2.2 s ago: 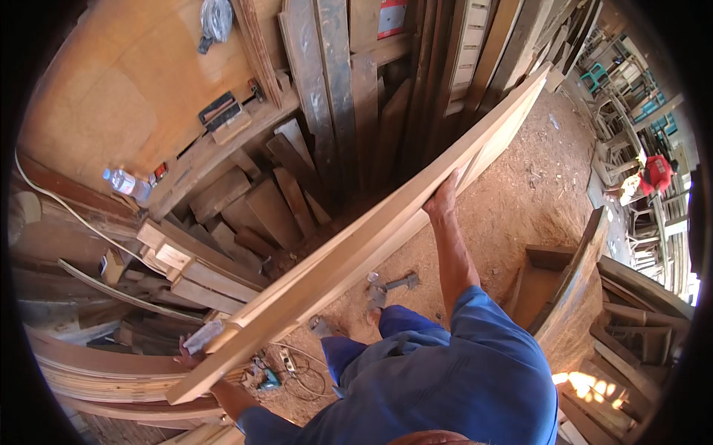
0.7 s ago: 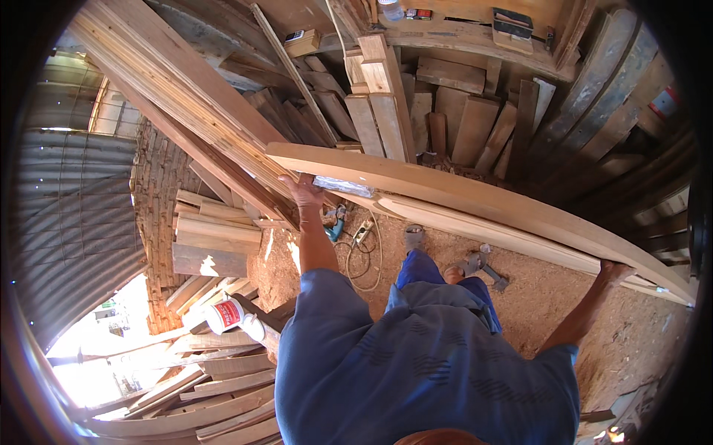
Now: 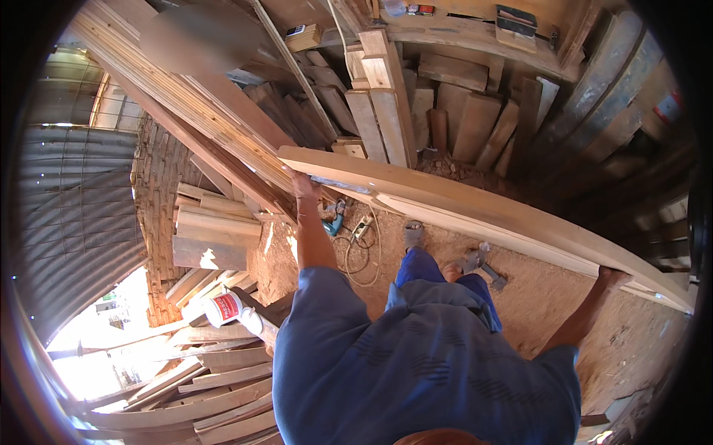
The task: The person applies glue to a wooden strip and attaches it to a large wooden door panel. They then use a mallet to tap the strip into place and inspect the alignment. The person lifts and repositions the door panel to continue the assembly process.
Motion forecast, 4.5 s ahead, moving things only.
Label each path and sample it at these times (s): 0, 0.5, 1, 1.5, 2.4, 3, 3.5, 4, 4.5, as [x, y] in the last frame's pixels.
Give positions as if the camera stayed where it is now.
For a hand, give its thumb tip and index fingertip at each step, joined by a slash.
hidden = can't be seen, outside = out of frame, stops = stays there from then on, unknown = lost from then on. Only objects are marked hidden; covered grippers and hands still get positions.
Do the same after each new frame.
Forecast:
long wooden strip (door stile): [533, 220] [533, 222] [528, 224] [526, 225] [510, 229] [505, 198] [508, 194] [508, 207] [513, 195]
large wooden door panel: [521, 244] [522, 245] [517, 243] [519, 241] [502, 238] [485, 240] [487, 234] [487, 239] [491, 233]
right hand: [634, 261]/[630, 249] [629, 261]/[629, 254] [633, 264]/[629, 252] [614, 251]/[623, 252] [634, 268]/[629, 256] [642, 264]/[636, 247] [623, 244]/[630, 242] [637, 261]/[633, 249] [641, 261]/[636, 243]

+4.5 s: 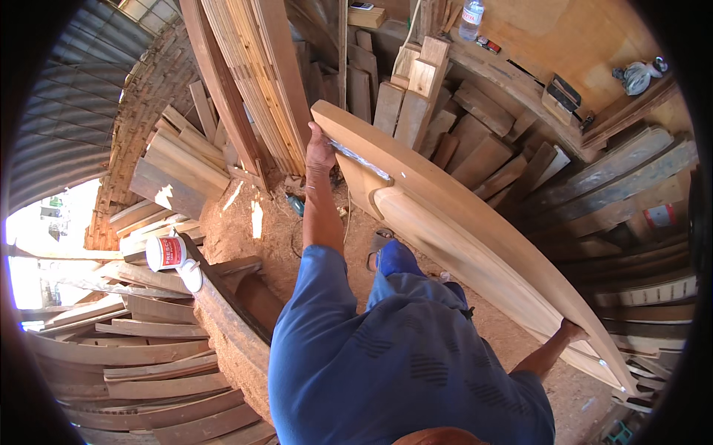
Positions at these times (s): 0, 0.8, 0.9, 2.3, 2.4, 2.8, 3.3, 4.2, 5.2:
long wooden strip (door stile): [513, 234] [498, 218] [499, 216] [498, 223] [497, 225] [498, 229] [501, 229] [497, 232] [480, 234]
large wooden door panel: [481, 261] [471, 254] [471, 255] [469, 253] [467, 256] [469, 255] [470, 255] [473, 252] [458, 253]
left hand: [309, 123]/[330, 115] [316, 125]/[333, 114] [318, 125]/[335, 114] [312, 126]/[328, 115] [312, 126]/[329, 114] [308, 128]/[326, 116] [311, 129]/[326, 118] [306, 138]/[318, 125] [317, 146]/[328, 133]
right hand: [594, 328]/[593, 313] [600, 324]/[599, 319] [600, 323]/[601, 320] [591, 320]/[595, 320] [582, 318]/[588, 319] [581, 316]/[586, 318] [594, 328]/[593, 320] [619, 319]/[614, 325] [499, 233]/[511, 219]

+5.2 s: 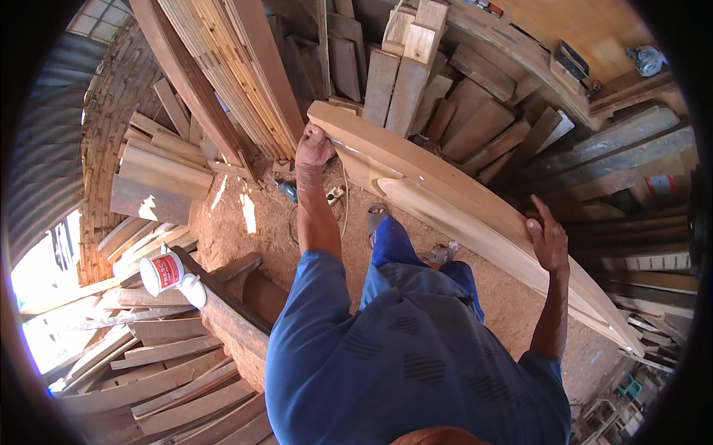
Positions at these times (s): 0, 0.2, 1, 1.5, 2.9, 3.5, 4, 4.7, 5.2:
long wooden strip (door stile): [513, 220] [517, 231] [562, 268] [574, 252] [593, 227] [618, 303] [619, 305] [606, 306] [604, 301]
large wooden door panel: [490, 241] [504, 248] [551, 292] [548, 285] [544, 265] [581, 317] [596, 319] [588, 320] [586, 319]
dark mallet: hidden hidden [468, 280] [468, 280] [434, 306] [519, 370] [574, 340] [611, 355] [631, 354]
left hand: [315, 131]/[325, 113] [308, 129]/[321, 116] [486, 221]/[501, 194] [527, 229]/[533, 203] [545, 214]/[525, 172] [583, 262]/[582, 227] [589, 279]/[601, 255] [581, 296]/[592, 273] [583, 294]/[596, 272]
right hand: [530, 218]/[537, 199] [523, 220]/[527, 219] [523, 208]/[524, 215] [497, 311]/[490, 312] [435, 296]/[428, 298] [514, 360]/[508, 358] [577, 330]/[574, 327] [607, 347]/[604, 350] [624, 353]/[623, 355]

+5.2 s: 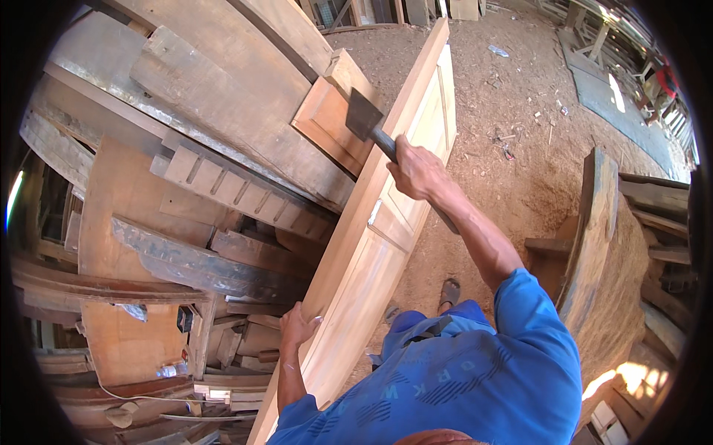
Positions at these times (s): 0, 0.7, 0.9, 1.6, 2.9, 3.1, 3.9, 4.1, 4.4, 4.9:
long wooden strip (door stile): [354, 222] [371, 206] [367, 204] [386, 192] [382, 210] [383, 206] [382, 173] stops
large wooden door panel: [384, 245] [400, 225] [397, 220] [415, 202] [411, 212] [411, 212] [422, 202] [416, 205] [416, 204] [416, 193]
dark mallet: [390, 147] [416, 163] [441, 163] [454, 89] [442, 88] [445, 91] [592, 201] [595, 248] [600, 238] hidden
left hand: [321, 319]/[300, 303] [366, 248]/[343, 234] [372, 223]/[351, 209] [377, 241]/[361, 231] [383, 236]/[362, 223] [383, 237]/[362, 224] [382, 200]/[362, 187] [381, 198]/[361, 185] [383, 198]/[360, 188] [386, 206]/[359, 198]
right hand: [397, 166]/[406, 157] [424, 175]/[430, 170] [435, 170]/[440, 171] [447, 81]/[446, 87] [456, 95]/[456, 94] [454, 97]/[456, 96] [589, 184]/[586, 190] [593, 241]/[593, 245] [590, 230]/[594, 231] [475, 88]/[471, 84]

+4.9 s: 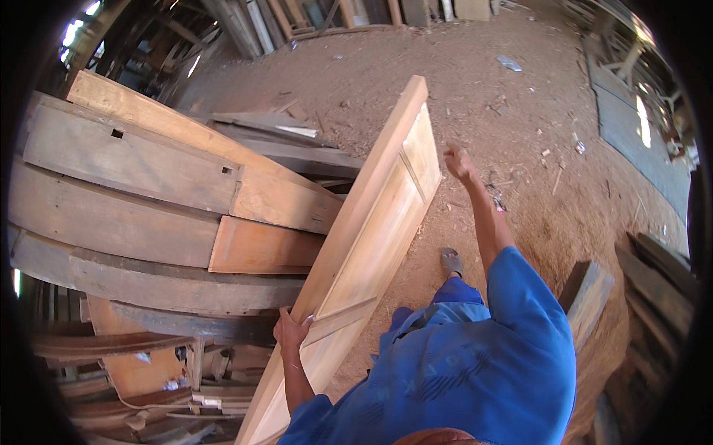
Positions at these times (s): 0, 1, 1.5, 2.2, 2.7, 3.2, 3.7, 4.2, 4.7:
long wooden strip (door stile): [315, 284] [315, 293] [310, 291] [304, 294] [298, 311] [305, 316] [309, 313] [309, 317] [316, 322]
large wooden door panel: [348, 300] [345, 305] [343, 311] [339, 319] [334, 320] [335, 325] stops
dark mallet: hidden hidden hidden [567, 358] [565, 355] [528, 335] [338, 265] [357, 206] [401, 176]
left hand: [312, 317]/[289, 307] [314, 320]/[292, 310] [312, 312]/[291, 301] [308, 301]/[286, 292] [297, 333]/[289, 316] [303, 338]/[300, 320] [304, 339]/[299, 322] [304, 340]/[300, 324] [311, 344]/[304, 327]
right hand: [452, 156]/[450, 146] [426, 163]/[417, 146] [489, 214]/[489, 205] [555, 320]/[568, 320] [549, 357]/[555, 358] [533, 318]/[533, 318] [362, 270]/[368, 254] [360, 208]/[371, 194] [414, 183]/[417, 170]

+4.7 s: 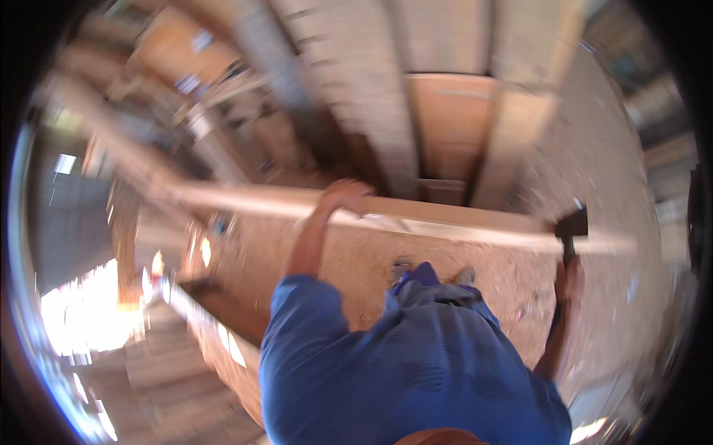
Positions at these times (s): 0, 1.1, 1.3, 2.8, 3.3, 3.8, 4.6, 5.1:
long wooden strip (door stile): [384, 208] [292, 192] [291, 193] [223, 185] [213, 181] [177, 186] [184, 180] [185, 181]
large wooden door panel: [388, 226] [302, 227] [298, 229] [225, 209] [213, 202] [178, 203] [186, 197] [187, 199]
dark mallet: [569, 254] [340, 199] [306, 199] [221, 178] [201, 178] [171, 181] [173, 174] [174, 174]
left hand: [360, 216]/[371, 196] [310, 203]/[295, 182] [309, 205]/[295, 184] [189, 186]/[192, 190] [167, 188]/[172, 191] [163, 177]/[172, 175] [169, 184]/[174, 179] [197, 191]/[187, 184]
right hand: [562, 262]/[570, 259] [360, 204]/[366, 190] [320, 202]/[329, 197] [232, 181]/[239, 179] [212, 179]/[217, 174] [182, 182]/[185, 176] [183, 176]/[186, 169] [183, 175]/[188, 168]

